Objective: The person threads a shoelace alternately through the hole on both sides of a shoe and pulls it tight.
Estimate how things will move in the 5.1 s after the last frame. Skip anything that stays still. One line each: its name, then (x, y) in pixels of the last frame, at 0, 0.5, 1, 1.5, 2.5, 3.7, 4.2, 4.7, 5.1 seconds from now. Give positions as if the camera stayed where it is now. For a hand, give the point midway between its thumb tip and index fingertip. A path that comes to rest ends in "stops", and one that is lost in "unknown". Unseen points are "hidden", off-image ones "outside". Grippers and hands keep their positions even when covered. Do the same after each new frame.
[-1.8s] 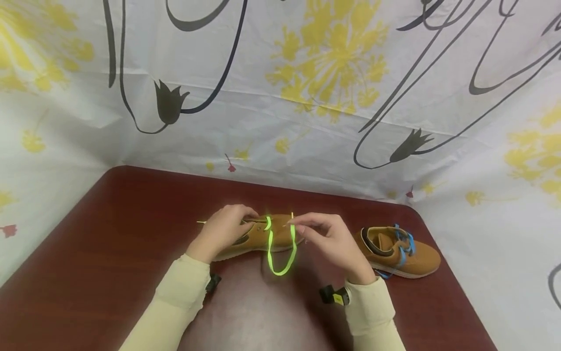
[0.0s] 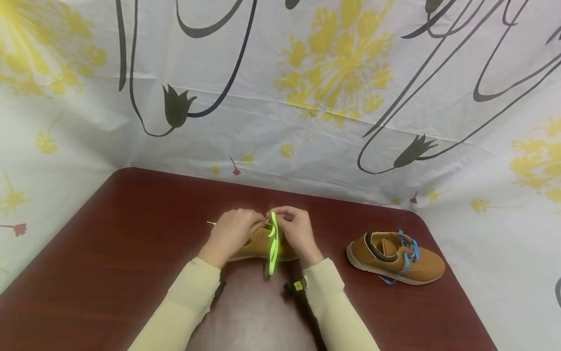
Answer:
neon green shoelace: (273, 240) (273, 240) (273, 241) (273, 240) (274, 238) (269, 232) (264, 229) stops
left hand: (271, 225) (270, 224) (269, 221) (267, 226) (264, 232) (236, 225) (225, 227) (224, 225) (220, 225)
right hand: (274, 214) (274, 214) (275, 214) (274, 219) (274, 219) (281, 219) (289, 238) (285, 224) (283, 228)

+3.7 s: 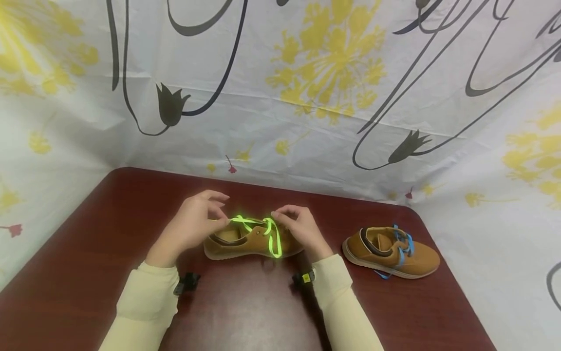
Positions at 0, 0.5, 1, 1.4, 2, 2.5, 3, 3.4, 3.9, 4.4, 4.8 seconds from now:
neon green shoelace: (265, 229) (260, 227) (260, 225) (258, 226) (257, 225) (254, 224) (247, 224) (246, 225) (252, 225) (258, 225) (257, 224)
left hand: (231, 223) (221, 225) (219, 223) (215, 222) (213, 225) (204, 229) (191, 231) (191, 234) (206, 217) (248, 220) (242, 222)
right hand: (276, 216) (285, 234) (280, 221) (279, 225) (280, 226) (278, 218) (277, 221) (277, 224) stops

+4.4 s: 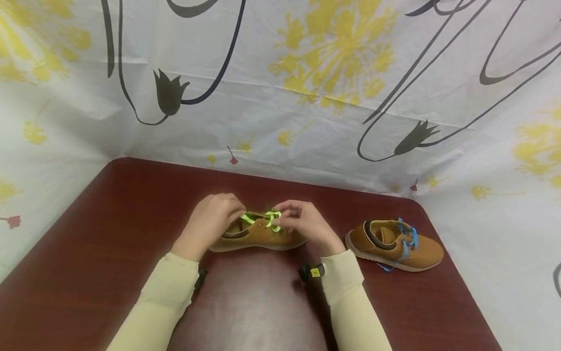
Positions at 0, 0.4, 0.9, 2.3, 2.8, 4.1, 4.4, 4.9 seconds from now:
neon green shoelace: (259, 218) (259, 218) (253, 216) (239, 217) (237, 217) (230, 213) (233, 214) (247, 214)
left hand: (250, 213) (244, 215) (237, 213) (212, 217) (203, 219) (229, 207) (231, 208) (238, 211)
right hand: (277, 218) (276, 218) (276, 217) (270, 210) (267, 216) (226, 197) (230, 200) (240, 207)

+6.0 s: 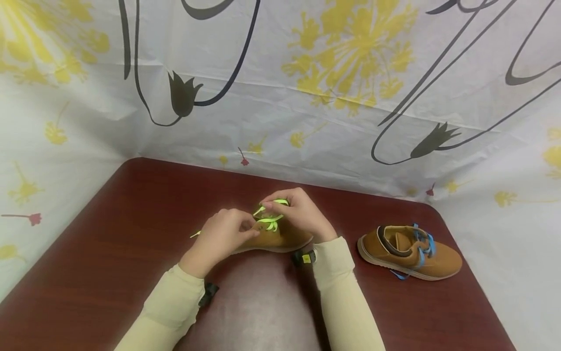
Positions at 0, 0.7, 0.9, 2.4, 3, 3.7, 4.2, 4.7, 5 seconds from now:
neon green shoelace: (267, 218) (259, 226) (260, 227) (261, 228) (262, 227) (261, 228) (255, 227) (250, 226) (245, 224)
tan shoe with green lace: (262, 236) (260, 240) (259, 241) (257, 242) (257, 241) (257, 241) (255, 240) (250, 240) (249, 241)
left hand: (264, 234) (250, 235) (250, 235) (252, 235) (255, 236) (253, 229) (245, 223) (236, 216) (228, 212)
right hand: (267, 208) (261, 220) (257, 223) (249, 219) (253, 224) (252, 221) (256, 212) stops

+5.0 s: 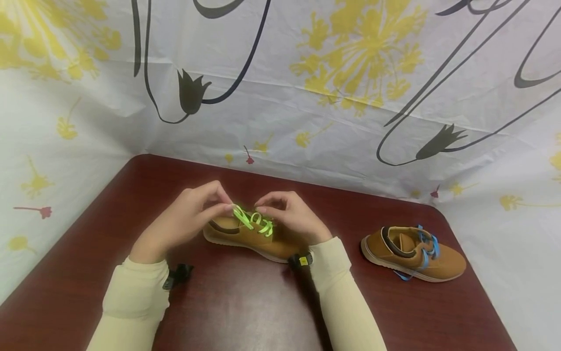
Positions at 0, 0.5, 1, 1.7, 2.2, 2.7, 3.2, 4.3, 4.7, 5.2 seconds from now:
neon green shoelace: (251, 221) (241, 218) (236, 222) (238, 232) (241, 232) (247, 232) (250, 232) (250, 225) stops
left hand: (235, 209) (226, 211) (205, 212) (196, 261) (205, 257) (233, 217) (250, 219) (240, 191) (219, 180) (216, 170)
right hand: (262, 211) (264, 232) (265, 232) (266, 219) stops

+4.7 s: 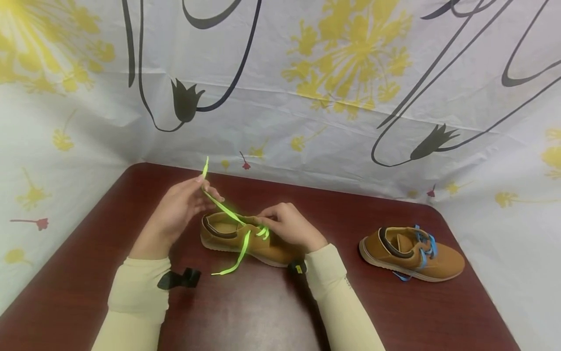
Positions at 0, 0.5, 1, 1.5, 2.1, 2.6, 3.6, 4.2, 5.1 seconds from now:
neon green shoelace: (243, 225) (243, 226) (249, 233) stops
left hand: (213, 185) (210, 176) (253, 198) (257, 220) stops

